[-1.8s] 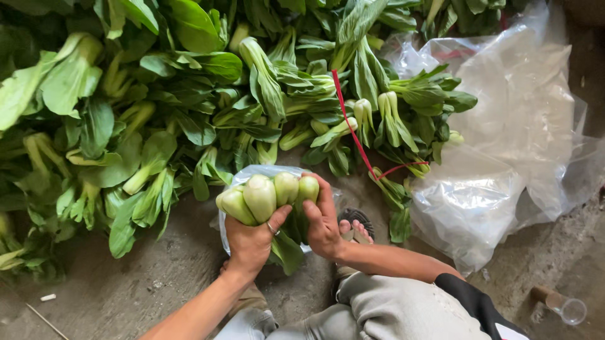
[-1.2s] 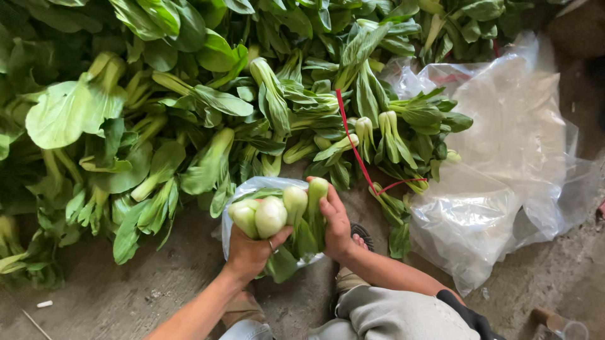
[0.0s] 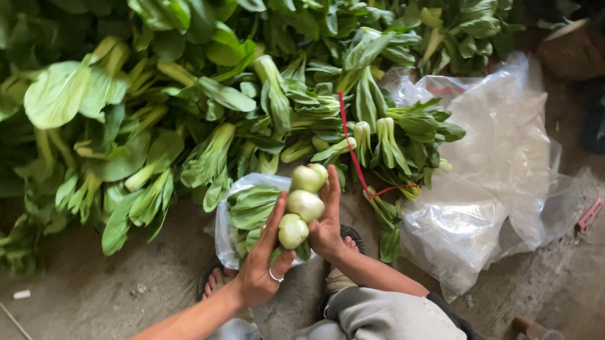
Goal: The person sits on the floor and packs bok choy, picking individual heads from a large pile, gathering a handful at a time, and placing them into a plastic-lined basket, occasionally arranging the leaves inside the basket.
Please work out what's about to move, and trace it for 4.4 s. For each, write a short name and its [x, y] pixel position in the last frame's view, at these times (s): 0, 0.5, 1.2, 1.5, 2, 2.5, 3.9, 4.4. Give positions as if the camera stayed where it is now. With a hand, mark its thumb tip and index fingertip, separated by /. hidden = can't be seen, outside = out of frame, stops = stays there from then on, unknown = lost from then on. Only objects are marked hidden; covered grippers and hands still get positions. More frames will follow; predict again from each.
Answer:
clear plastic bag with rolled rim, holding bok choy: [255, 217] [255, 217] [255, 217] [255, 217] [255, 217] [255, 217] [266, 224] [265, 226]
bunch of bok choy heads: [302, 206] [289, 204] [280, 203] [272, 199] [282, 200] [323, 204] [261, 231] [258, 232]
left hand: [298, 256]/[279, 201] [296, 254]/[275, 191] [296, 219]/[277, 189] [282, 215]/[272, 195] [296, 219]/[281, 194] [308, 247]/[301, 199] [224, 224]/[218, 227] [210, 214]/[211, 203]
right hand: [309, 225]/[332, 165] [297, 219]/[322, 174] [298, 245]/[317, 183] [304, 198]/[304, 178] [316, 200]/[307, 173] [302, 242]/[304, 193] [257, 262]/[235, 207] [234, 257]/[224, 216]

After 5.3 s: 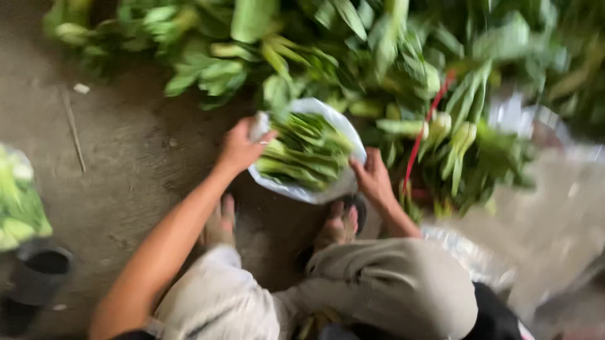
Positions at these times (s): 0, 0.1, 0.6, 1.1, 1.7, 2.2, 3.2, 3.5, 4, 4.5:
clear plastic bag with rolled rim, holding bok choy: [305, 151] [307, 149] [213, 187] [190, 190] [194, 181] [192, 175] [179, 180] stops
left hand: [268, 132]/[258, 126] [272, 123]/[264, 118] [151, 187]/[147, 178] [146, 208]/[128, 200] [183, 229]/[152, 201] [172, 197]/[163, 179] [117, 231]/[97, 225] outside [9, 241]/[3, 239] [154, 303]/[153, 300]
right hand: [353, 161]/[358, 154] [354, 161]/[358, 154] [283, 166]/[282, 151] [255, 174]/[242, 159] [259, 182]/[208, 146] [228, 179]/[202, 153] [262, 138]/[258, 128] [313, 141]/[312, 131] [309, 189]/[306, 184] [285, 250]/[285, 249]

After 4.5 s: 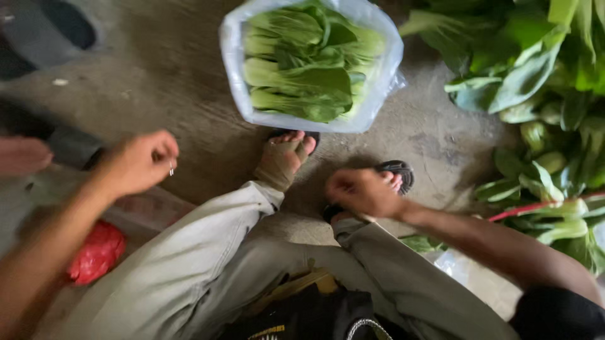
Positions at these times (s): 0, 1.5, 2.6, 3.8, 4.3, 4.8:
left hand: [185, 157]/[184, 151] [114, 63]/[108, 79] [143, 60]/[147, 51] [406, 274]/[412, 265] [418, 229]/[424, 223] [425, 219]/[423, 222]
right hand: [336, 197]/[334, 194] [158, 165]/[157, 163] [220, 201]/[202, 198] [417, 310]/[425, 302] [433, 277]/[437, 268] [438, 285]/[432, 274]

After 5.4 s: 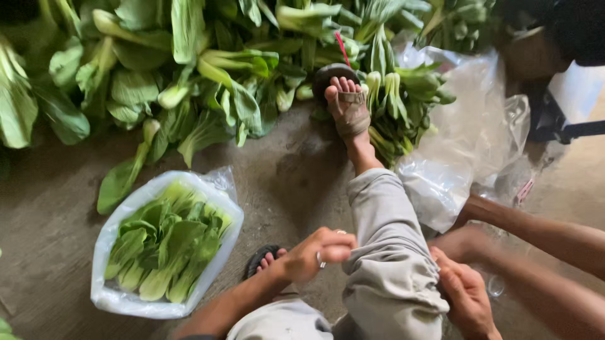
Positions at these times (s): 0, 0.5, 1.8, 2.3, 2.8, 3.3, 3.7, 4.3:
left hand: [346, 247]/[348, 253] [204, 175]/[216, 171] [176, 184]/[181, 183] [215, 220]/[218, 218] [237, 213]/[233, 211] [288, 234]/[286, 230] [270, 131]/[271, 125] [338, 124]/[316, 97]
right hand: [443, 262]/[421, 254] [434, 74]/[430, 70] unknown

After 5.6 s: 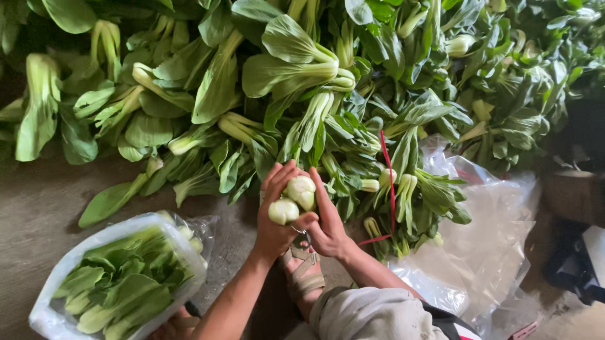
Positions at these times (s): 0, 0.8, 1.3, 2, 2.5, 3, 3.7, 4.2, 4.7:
bunch of bok choy heads: [292, 200] [257, 195] [263, 198] [258, 207] [253, 208] [315, 226] [287, 215] [195, 210] [228, 207]
left hand: [315, 217]/[294, 175] [278, 199]/[269, 174] [284, 209]/[280, 176] [284, 214]/[275, 187] [277, 218]/[260, 184] [322, 245]/[309, 209] [314, 225]/[300, 203] [238, 213]/[210, 186] [246, 205]/[209, 178]
right hand: [298, 219]/[311, 172] [346, 68]/[340, 75] [383, 166]/[399, 154] [293, 209]/[284, 185] [331, 240]/[356, 223] [335, 210]/[338, 174] [339, 204]/[303, 174] [250, 143]/[244, 148] [244, 135]/[245, 135]

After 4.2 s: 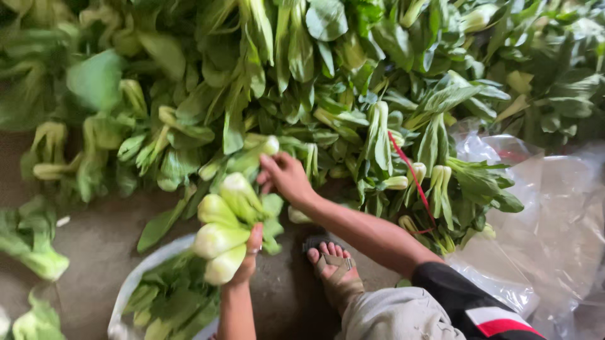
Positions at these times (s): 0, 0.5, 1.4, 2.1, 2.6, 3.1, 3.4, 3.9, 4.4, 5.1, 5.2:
clear plastic bag with rolled rim, holding bok choy: [170, 293] [170, 293] [170, 293] outside [174, 296] [177, 293] [183, 288] [188, 291] [189, 299] [182, 306] [180, 303]
bunch of bok choy heads: [230, 227] [260, 221] [274, 223] [180, 293] [197, 285] [200, 275] [193, 277] [199, 276] [198, 278] [181, 294] [177, 291]
left hand: [269, 226]/[241, 203] [277, 217]/[240, 196] [304, 213]/[266, 192] [189, 299]/[151, 278] [201, 287]/[208, 264] [217, 278]/[207, 249] [235, 299]/[221, 259] [246, 287]/[240, 262] [255, 278]/[246, 258] [221, 258]/[204, 253] [218, 261]/[205, 255]
right hand: [272, 157]/[269, 163] [265, 151]/[268, 150] [312, 198]/[284, 172] [254, 220]/[249, 207] [240, 249]/[239, 243] [243, 269]/[240, 257] [248, 270]/[246, 257] [255, 261]/[255, 253] [249, 293]/[237, 279] [215, 256]/[217, 246] [214, 258]/[214, 249]

